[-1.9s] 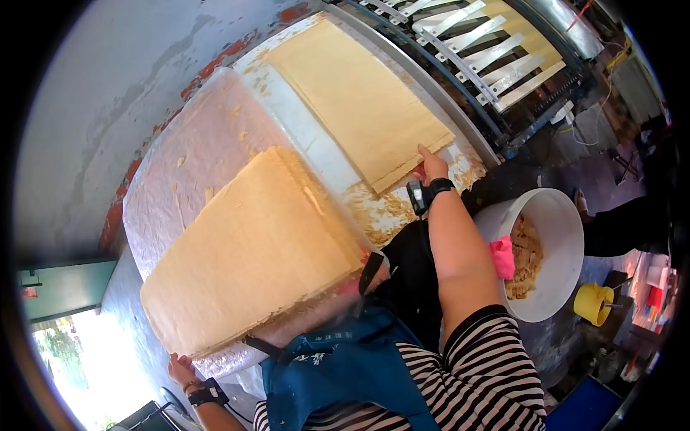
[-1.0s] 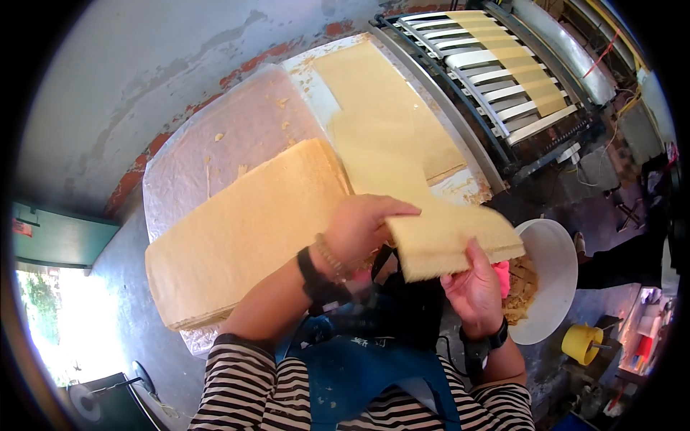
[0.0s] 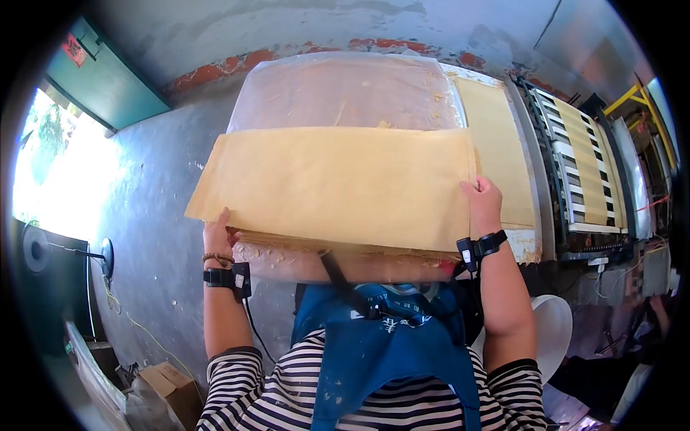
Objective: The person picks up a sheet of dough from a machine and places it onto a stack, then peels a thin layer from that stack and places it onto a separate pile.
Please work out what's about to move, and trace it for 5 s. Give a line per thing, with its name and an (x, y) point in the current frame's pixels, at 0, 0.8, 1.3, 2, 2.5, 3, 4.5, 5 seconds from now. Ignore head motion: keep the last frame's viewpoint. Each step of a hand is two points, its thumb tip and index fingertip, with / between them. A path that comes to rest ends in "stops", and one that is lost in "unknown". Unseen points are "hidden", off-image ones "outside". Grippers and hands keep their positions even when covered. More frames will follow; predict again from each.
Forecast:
yellow dough sheet: (340, 185) (379, 185) (379, 185) (379, 185) (379, 185) (379, 185) hidden hidden
yellow dough sheet: (496, 145) (496, 145) (496, 145) (510, 157) (550, 227) (543, 143) (334, 184) (352, 184)
left hand: (226, 209)/(228, 211) (271, 186)/(276, 203) (338, 174)/(340, 191) (357, 170)/(358, 187) (493, 226)/(514, 198) (547, 137)/(548, 123) (212, 214)/(220, 230) (231, 214)/(238, 230)
right hand: (463, 182)/(467, 177) (524, 237)/(517, 234) (523, 223)/(514, 224) (509, 206)/(504, 208) (541, 263)/(536, 256) (540, 272)/(534, 265) (486, 195)/(498, 180) (485, 196)/(483, 195)

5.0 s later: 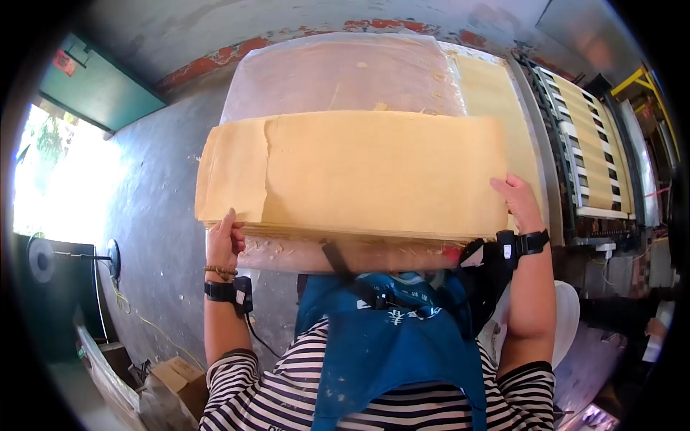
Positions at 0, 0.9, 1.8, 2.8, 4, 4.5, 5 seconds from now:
yellow dough sheet: (350, 172) (377, 157) (396, 183) (414, 101) (383, 168) stops
yellow dough sheet: (501, 108) (501, 108) (501, 108) (501, 108) (501, 108) (501, 108) (552, 156)
left hand: (230, 211)/(238, 225) (274, 134)/(273, 137) (346, 117)/(345, 117) outside (198, 211)/(201, 221) (296, 169)/(296, 173) (328, 153)/(328, 159)
right hand: (493, 180)/(490, 179) (473, 281)/(468, 264) (468, 317)/(459, 303) (536, 170)/(499, 148) (534, 236)/(534, 231) (519, 196)/(508, 199) (524, 217)/(520, 224)

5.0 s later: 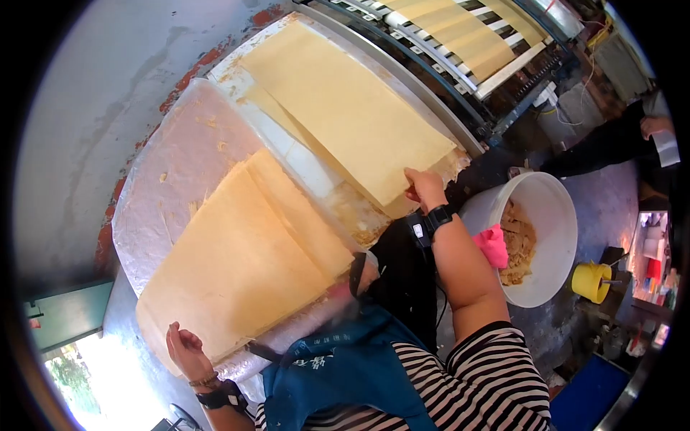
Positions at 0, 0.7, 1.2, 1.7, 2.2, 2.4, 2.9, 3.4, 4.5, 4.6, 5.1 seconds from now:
yellow dough sheet: (347, 110) (340, 123) (344, 116) (391, 316) (154, 242) (163, 287) (202, 298) (209, 286) (210, 277) (207, 276) (223, 269)
left hand: (170, 327)/(177, 325) (263, 328)/(245, 304) (300, 315)/(282, 274) (363, 346)/(368, 326) (97, 354)/(94, 337) (134, 371)/(134, 362) (175, 365)/(186, 368) (177, 369)/(190, 375) (174, 366)/(188, 368) (174, 366)/(188, 369) (176, 375)/(193, 373)
right hand: (406, 170)/(409, 179) (421, 185)/(418, 196) (411, 173)/(407, 179) (427, 360)/(415, 327) (432, 215)/(420, 183) (282, 259)/(283, 237) (288, 261)/(299, 241) (291, 265)/(298, 238) (267, 237)/(278, 233) (255, 237)/(268, 232) (309, 243)/(314, 244)

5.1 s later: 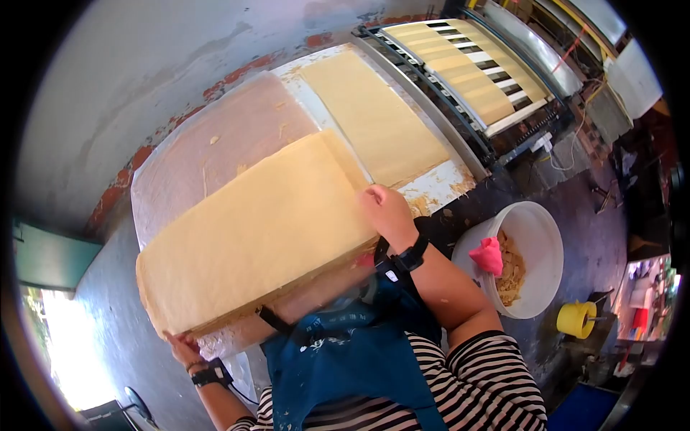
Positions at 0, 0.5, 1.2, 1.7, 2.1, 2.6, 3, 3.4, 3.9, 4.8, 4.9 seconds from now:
yellow dough sheet: (257, 228) (273, 222) (273, 222) (273, 222) (273, 222) (273, 222) (273, 222) (273, 222) (273, 222) hidden hidden
yellow dough sheet: (372, 116) (372, 116) (372, 116) (372, 116) (372, 116) (371, 116) (392, 134) (399, 166) (265, 135) (239, 245) (263, 225)
left hand: (164, 330)/(183, 333) (149, 311)/(164, 314) (177, 269)/(190, 276) (187, 256)/(200, 265) (194, 252)/(208, 261) (197, 246)/(212, 256) (280, 217)/(271, 186) (431, 208)/(441, 193) (102, 222)/(111, 204) (140, 326)/(146, 332) (133, 324)/(139, 328)
right hand: (367, 194)/(367, 200) (436, 165)/(428, 173) (416, 178)/(413, 180) (415, 174)/(411, 178) (416, 166)/(410, 172) (402, 148)/(398, 156) (430, 163)/(421, 163) (474, 221)/(453, 216) (462, 173)/(453, 165) (259, 224)/(244, 208) (224, 248)/(207, 234)

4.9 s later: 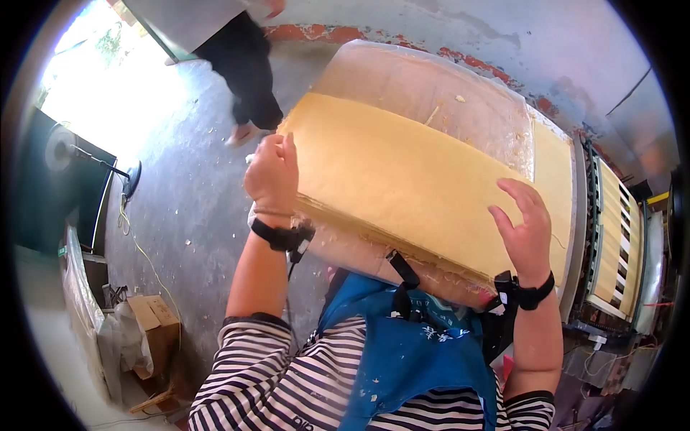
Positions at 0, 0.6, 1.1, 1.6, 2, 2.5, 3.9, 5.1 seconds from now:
yellow dough sheet: (553, 172) (553, 172) (553, 172) (553, 172) (553, 172) (553, 172) (600, 236) (587, 287)
left hand: (285, 139)/(278, 147) (209, 190)/(208, 195) (172, 49)/(177, 39) (385, 54)/(399, 68) (472, 180)/(469, 193) (527, 269)/(521, 278) (556, 262)/(555, 262) (618, 277)/(619, 271)
right hand: (501, 208)/(508, 188) (511, 303)/(510, 300) (447, 370)/(445, 369) (454, 380)/(451, 380) (428, 419)/(423, 421) (554, 289)/(548, 287) (577, 266)/(569, 266) (569, 342)/(571, 328)

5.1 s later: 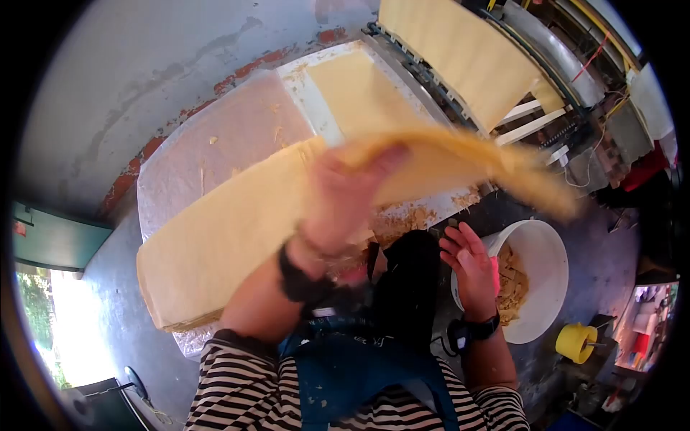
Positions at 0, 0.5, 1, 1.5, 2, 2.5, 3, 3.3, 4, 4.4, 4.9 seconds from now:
yellow dough sheet: (437, 167) (228, 186) (228, 242) (237, 233) (234, 235) (264, 215) (223, 243) (225, 246) (180, 183) (166, 217) (243, 240)
left hand: (392, 154)/(393, 141) (101, 259)/(105, 248) (146, 312)/(149, 309) (236, 294)/(210, 260) (260, 253)/(263, 246) (228, 242)/(230, 251) (286, 287)/(280, 261) (179, 262)/(145, 217) unknown
right hand: (465, 248)/(463, 225) (396, 167)/(391, 154) (317, 198)/(321, 195) (302, 182)/(302, 188) (291, 178)/(280, 185) (321, 187)/(317, 190) (275, 198)/(281, 203) (240, 298)/(233, 282) (248, 311)/(242, 274) (227, 225)/(237, 220) (243, 180)/(248, 152)

